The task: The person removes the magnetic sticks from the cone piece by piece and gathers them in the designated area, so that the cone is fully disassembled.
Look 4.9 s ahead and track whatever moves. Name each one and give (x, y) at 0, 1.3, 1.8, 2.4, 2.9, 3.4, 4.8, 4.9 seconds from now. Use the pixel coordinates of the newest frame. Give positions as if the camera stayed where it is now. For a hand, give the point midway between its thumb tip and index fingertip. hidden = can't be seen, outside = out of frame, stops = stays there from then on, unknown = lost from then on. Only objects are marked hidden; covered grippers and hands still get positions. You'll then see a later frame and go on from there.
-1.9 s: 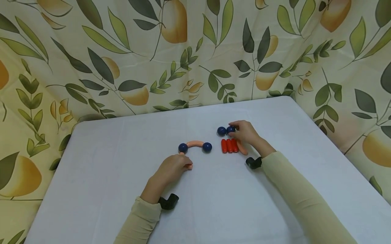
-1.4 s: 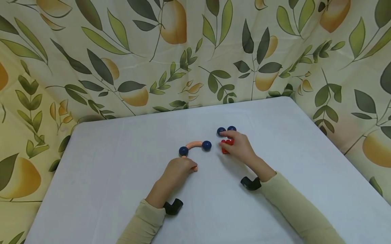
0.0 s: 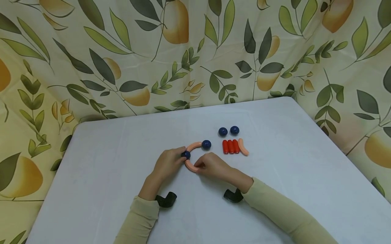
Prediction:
dark blue magnetic ball: (186, 155) (187, 157) (187, 157) (187, 157) (187, 157) (190, 159) (198, 165) (199, 166)
dark blue magnetic ball: (206, 144) (206, 144) (206, 144) (206, 144) (206, 144) (206, 144) (204, 145) (197, 145)
curved peach magnetic stick: (191, 167) (223, 158) (243, 146) (250, 147) (249, 148) hidden (249, 147) (249, 147)
curved peach magnetic stick: (194, 146) (194, 146) (194, 146) (194, 146) (194, 146) (195, 148) (195, 154) (192, 156)
left hand: (193, 153) (196, 156) stops
right hand: (200, 170) (234, 159) (251, 148) (258, 148) (257, 149) (244, 146) (201, 167) (202, 167)

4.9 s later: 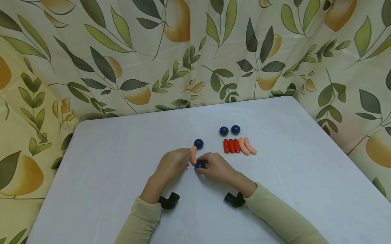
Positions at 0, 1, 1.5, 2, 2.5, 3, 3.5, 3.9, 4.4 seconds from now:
dark blue magnetic ball: (200, 165) (207, 168) (211, 163) (236, 139) (247, 128) (244, 129) stops
dark blue magnetic ball: (199, 144) (187, 153) stops
curved peach magnetic stick: (193, 155) (194, 168) stops
left hand: (197, 158) (206, 170) (205, 171) (204, 171) (204, 172) (204, 172) (205, 170) (203, 159) (196, 151)
right hand: (203, 166) (211, 170) (216, 164) (241, 138) (252, 128) (250, 128) (247, 126) (227, 137) (206, 158)

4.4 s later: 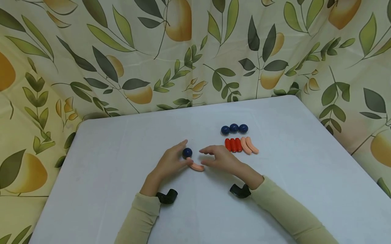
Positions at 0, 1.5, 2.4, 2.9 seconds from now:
dark blue magnetic ball: (187, 153) (200, 140) (217, 131) (218, 131)
curved peach magnetic stick: (194, 166) (223, 154) (257, 140) (258, 144)
left hand: (197, 150) (208, 138) (224, 128) (224, 126)
right hand: (207, 157) (236, 157) (268, 144) (269, 147)

